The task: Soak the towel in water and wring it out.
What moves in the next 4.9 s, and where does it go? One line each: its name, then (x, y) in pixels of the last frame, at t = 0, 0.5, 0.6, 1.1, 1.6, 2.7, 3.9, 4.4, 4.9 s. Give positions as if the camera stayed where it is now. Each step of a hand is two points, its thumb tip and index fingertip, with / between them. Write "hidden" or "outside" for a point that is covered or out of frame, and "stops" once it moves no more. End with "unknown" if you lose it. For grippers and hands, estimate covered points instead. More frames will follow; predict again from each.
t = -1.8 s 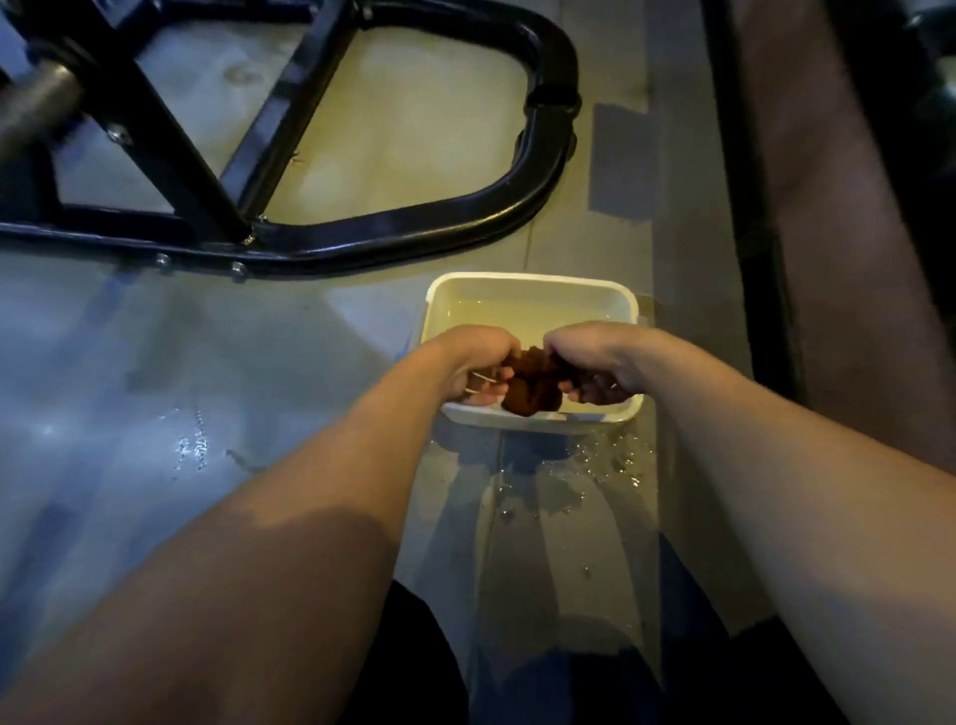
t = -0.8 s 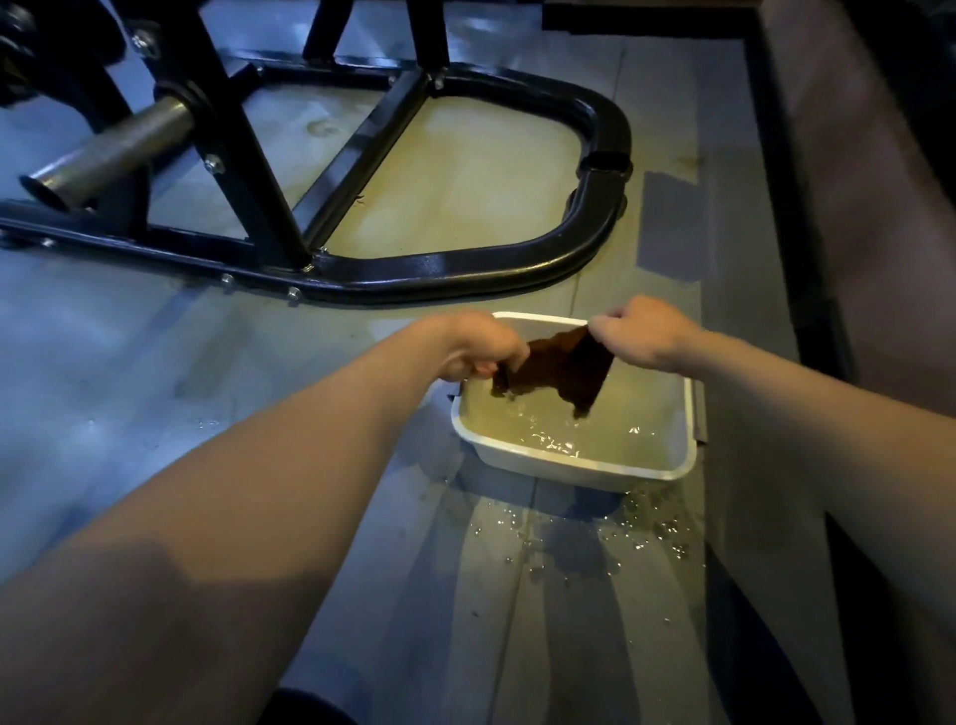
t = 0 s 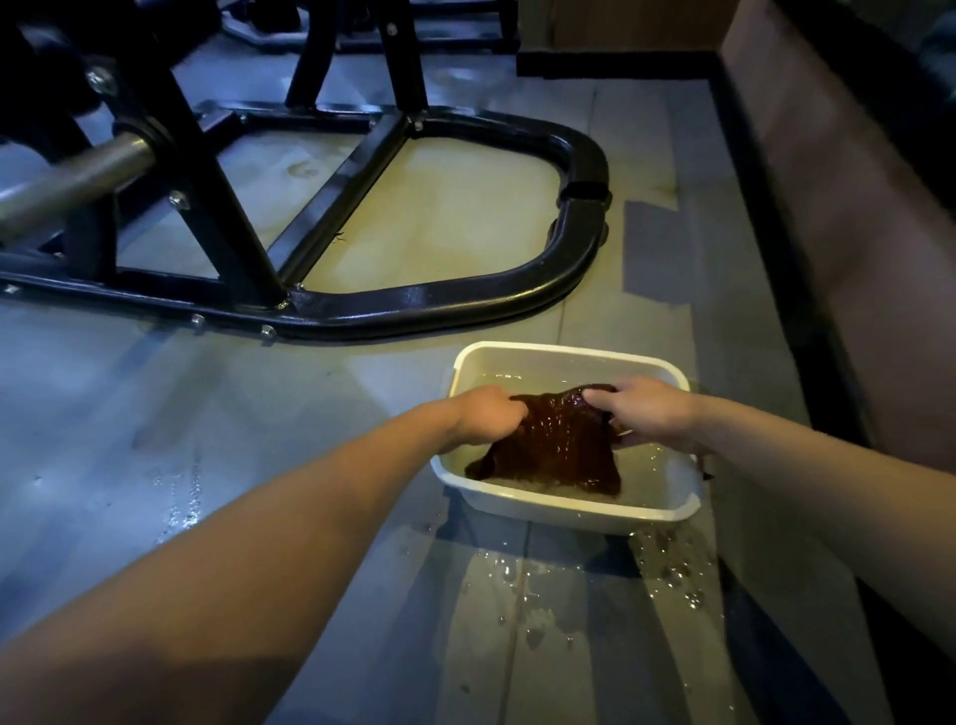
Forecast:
brown towel: (550, 441) (557, 447) (554, 460) (558, 429) (561, 466) (543, 425) (547, 418) (548, 363) (564, 399)
left hand: (522, 407)/(518, 432) (515, 460)/(511, 454) (503, 464)/(506, 457) (537, 381)/(535, 405) (515, 460)/(536, 450) (510, 371)/(520, 400) (544, 343)/(561, 367) (533, 348)/(535, 338) (543, 434)/(545, 381)
right hand: (588, 394)/(579, 408) (592, 438)/(579, 430) (590, 467)/(576, 456) (586, 397)/(580, 400) (609, 470)/(597, 476) (574, 374)/(578, 385) (554, 357)/(535, 382) (544, 403)/(564, 373) (582, 420)/(574, 380)

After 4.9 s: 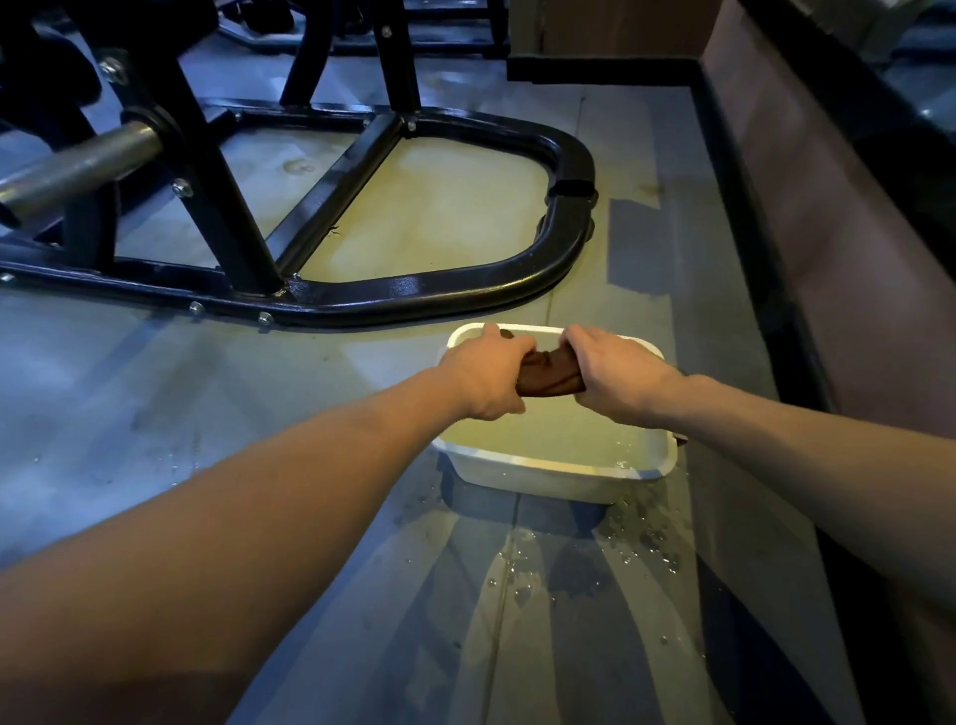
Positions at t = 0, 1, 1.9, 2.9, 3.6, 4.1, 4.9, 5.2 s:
brown towel: (550, 372) (558, 391) (546, 366) (520, 374) (559, 367) (538, 349) (557, 370) (545, 389)
left hand: (530, 404)/(532, 356) (542, 422)/(546, 369) (561, 397)/(539, 386) (559, 358)/(548, 389) (549, 368)/(565, 336) (555, 349)/(544, 359) (545, 368)/(557, 345) (534, 381)/(544, 359)
right hand: (566, 392)/(559, 355) (572, 415)/(567, 403) (546, 383)/(545, 359) (537, 387)/(531, 322) (539, 402)/(557, 404) (551, 392)/(541, 302) (554, 408)/(566, 404) (535, 436)/(555, 428)

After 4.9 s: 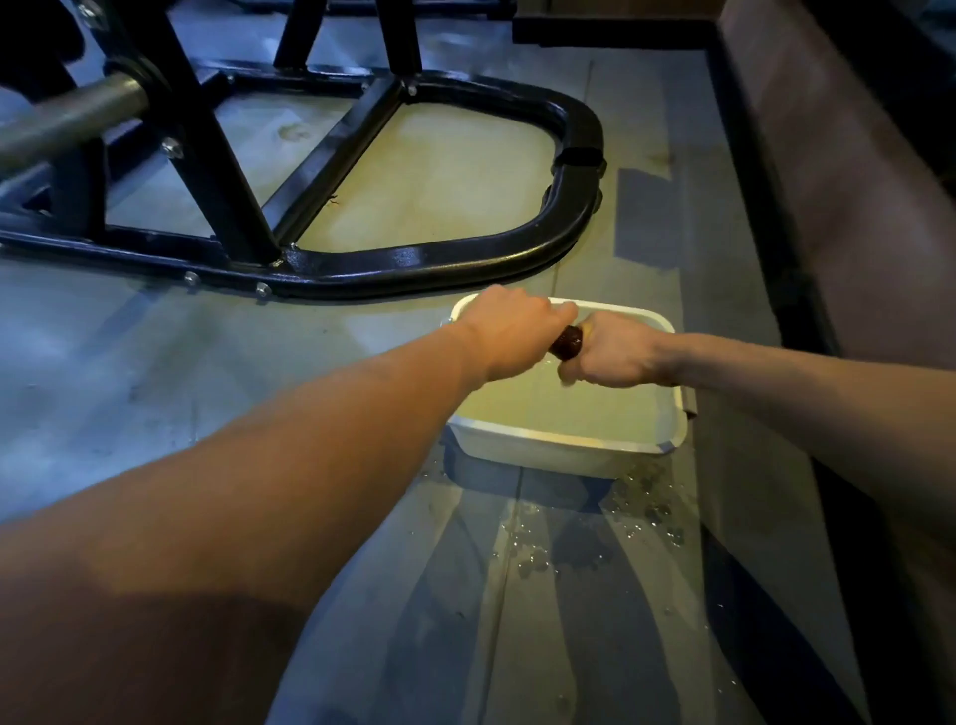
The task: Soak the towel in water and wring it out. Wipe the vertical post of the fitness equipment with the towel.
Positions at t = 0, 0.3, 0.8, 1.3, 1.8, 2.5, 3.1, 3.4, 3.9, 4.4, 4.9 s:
brown towel: (566, 341) (554, 360) (535, 319) (549, 339) (554, 346) (894, 171) hidden hidden hidden hidden hidden
left hand: (554, 338)/(566, 315) (542, 353)/(553, 329) (551, 321)/(548, 332) (546, 377)/(538, 370) (542, 336)/(557, 311) outside/(764, 230) unknown
right hand: (562, 380)/(575, 376) (543, 409)/(563, 400) (579, 367)/(562, 273) (547, 342)/(559, 330) (532, 380)/(553, 381) (857, 173)/(761, 246) unknown

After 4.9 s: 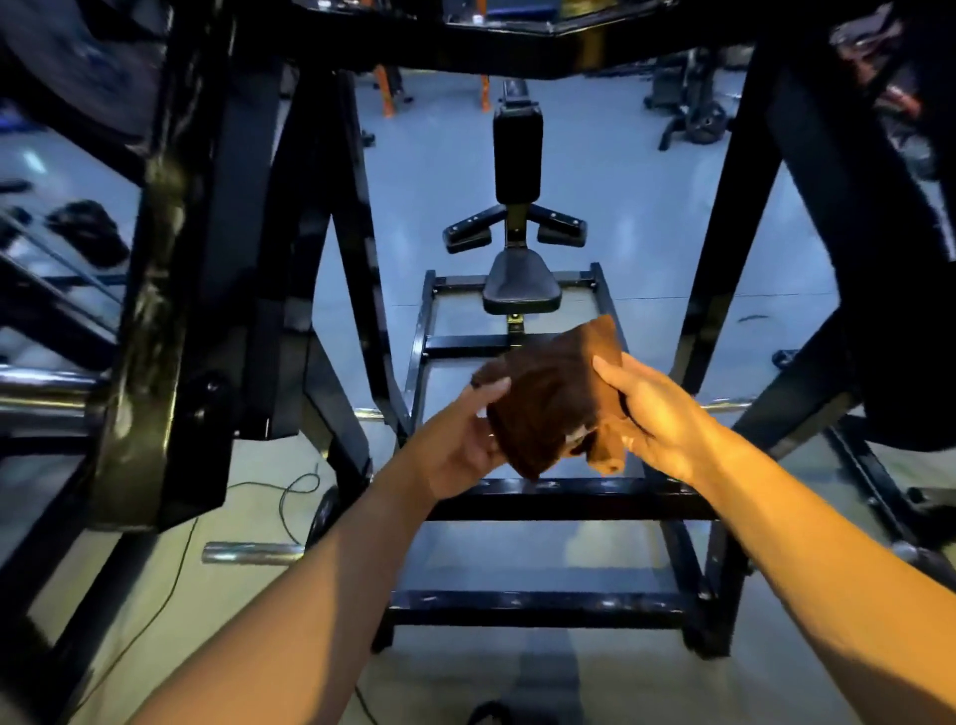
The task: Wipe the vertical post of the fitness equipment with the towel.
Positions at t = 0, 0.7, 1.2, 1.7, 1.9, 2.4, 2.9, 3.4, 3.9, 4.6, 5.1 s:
brown towel: (553, 401) (520, 373) (524, 497) (496, 523) (505, 476) (516, 493) (505, 463) (396, 313) (278, 342) (43, 470) (54, 457)
left hand: (509, 389)/(517, 377) (457, 361)/(486, 351) (503, 479)/(510, 485) (493, 530)/(496, 510) (490, 499)/(491, 484) (504, 420)/(515, 435) (509, 366)/(538, 379) (361, 99)/(382, 173) (0, 267)/(53, 311) (31, 346)/(45, 398) (28, 347)/(38, 398)
right hand: (596, 364)/(569, 363) (589, 376)/(566, 360) (604, 432)/(566, 464) (551, 478)/(575, 456) (528, 450)/(507, 470) (540, 436)/(522, 425) (518, 385)/(498, 390) (337, 152)/(353, 173) (240, 226)/(288, 267) (20, 428)/(88, 394) (43, 465)/(72, 400)

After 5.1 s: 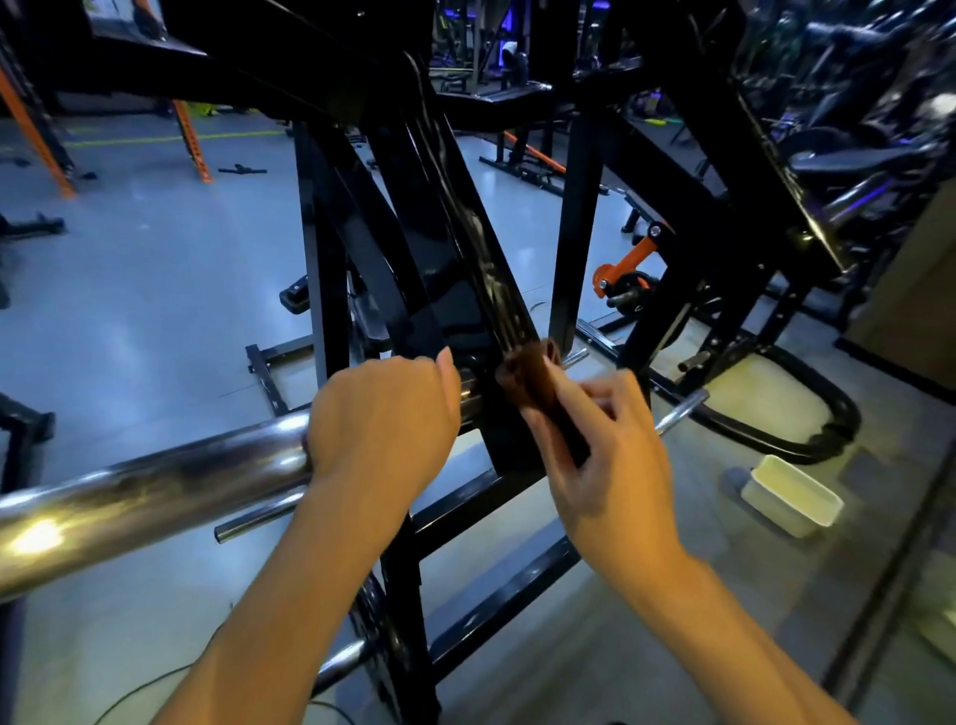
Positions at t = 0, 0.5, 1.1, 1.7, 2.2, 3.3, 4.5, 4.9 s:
brown towel: (550, 401) (579, 378) (557, 400) (531, 330) (525, 361) (510, 305) (515, 242) (511, 228)
left hand: (454, 342)/(422, 408) (452, 343)/(423, 413) (445, 343)/(424, 410) (441, 346)/(424, 393) (436, 352)/(421, 385) (433, 348)/(422, 379) (446, 359)/(425, 413) (448, 342)/(427, 389)
right hand: (534, 417)/(543, 353) (556, 380)/(569, 332) (546, 416)/(553, 358) (517, 334)/(528, 278) (512, 375)/(517, 317) (496, 316)/(498, 259) (497, 237)/(499, 207) (499, 227)/(503, 198)

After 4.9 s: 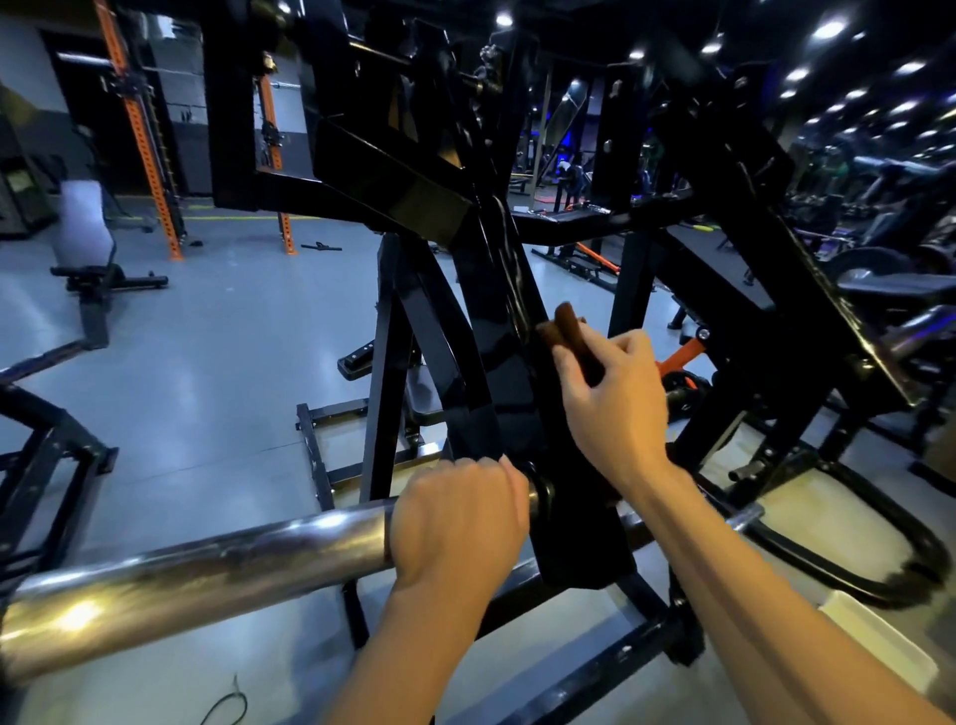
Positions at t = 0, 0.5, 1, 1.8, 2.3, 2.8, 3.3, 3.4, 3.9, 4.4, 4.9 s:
brown towel: (575, 347) (558, 327) (544, 356) (562, 359) (554, 332) (543, 375) (569, 364) (558, 357) (582, 405) (575, 377) (577, 447)
left hand: (512, 448)/(485, 487) (513, 447)/(488, 487) (510, 472)/(482, 514) (500, 476)/(476, 519) (501, 474)/(476, 518) (501, 472)/(478, 521) (499, 470)/(474, 520) (506, 468)/(478, 512) (508, 462)/(480, 507) (506, 468)/(479, 516) (498, 469)/(474, 519)
right hand: (564, 346)/(569, 320) (548, 321)/(553, 291) (531, 361)/(536, 320) (553, 359)/(556, 326) (547, 329)/(551, 302) (542, 390)/(540, 339) (570, 369)/(567, 332) (557, 363)/(555, 322) (577, 412)/(581, 368) (569, 383)/(573, 345) (574, 467)/(576, 412)

